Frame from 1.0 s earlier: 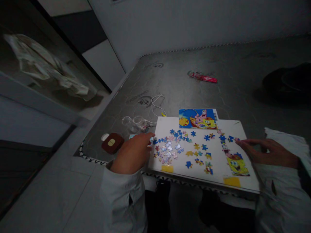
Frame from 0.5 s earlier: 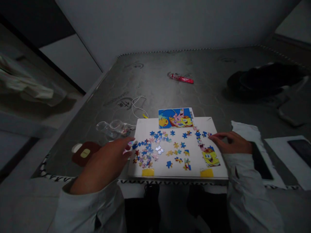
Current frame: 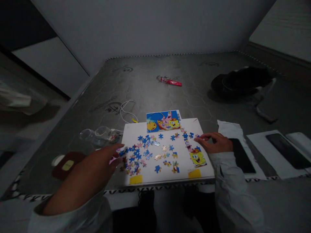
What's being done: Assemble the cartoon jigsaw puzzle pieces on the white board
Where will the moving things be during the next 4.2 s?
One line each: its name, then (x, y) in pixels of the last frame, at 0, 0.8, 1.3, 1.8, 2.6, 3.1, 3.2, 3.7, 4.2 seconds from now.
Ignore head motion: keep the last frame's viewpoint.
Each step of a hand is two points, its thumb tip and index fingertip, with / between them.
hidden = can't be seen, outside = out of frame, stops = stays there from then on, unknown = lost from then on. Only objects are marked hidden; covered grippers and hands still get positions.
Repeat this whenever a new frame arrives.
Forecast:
left hand: (119, 156)/(123, 150) (123, 155)/(126, 148) (127, 155)/(130, 149) stops
right hand: (194, 138)/(200, 138) (200, 134)/(201, 136) (189, 145)/(189, 143) (187, 147)/(189, 144) (186, 146)/(190, 144) (187, 146)/(189, 143) (187, 146)/(189, 144) (188, 145)/(188, 141) (187, 146)/(188, 141)

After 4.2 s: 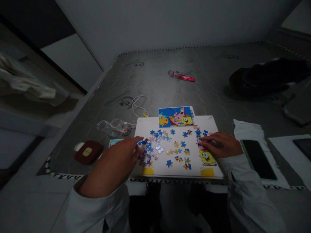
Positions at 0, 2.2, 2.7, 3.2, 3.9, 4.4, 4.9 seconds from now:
small blue and pink patterned jigsaw piece: hidden hidden hidden (146, 142) (206, 141) (204, 142) (201, 141)
left hand: (139, 148)/(143, 141) (134, 155)/(136, 154) (141, 151)/(144, 146) (142, 151)/(144, 149) (204, 142)/(206, 141) (202, 147)/(199, 142) (201, 147)/(200, 143)

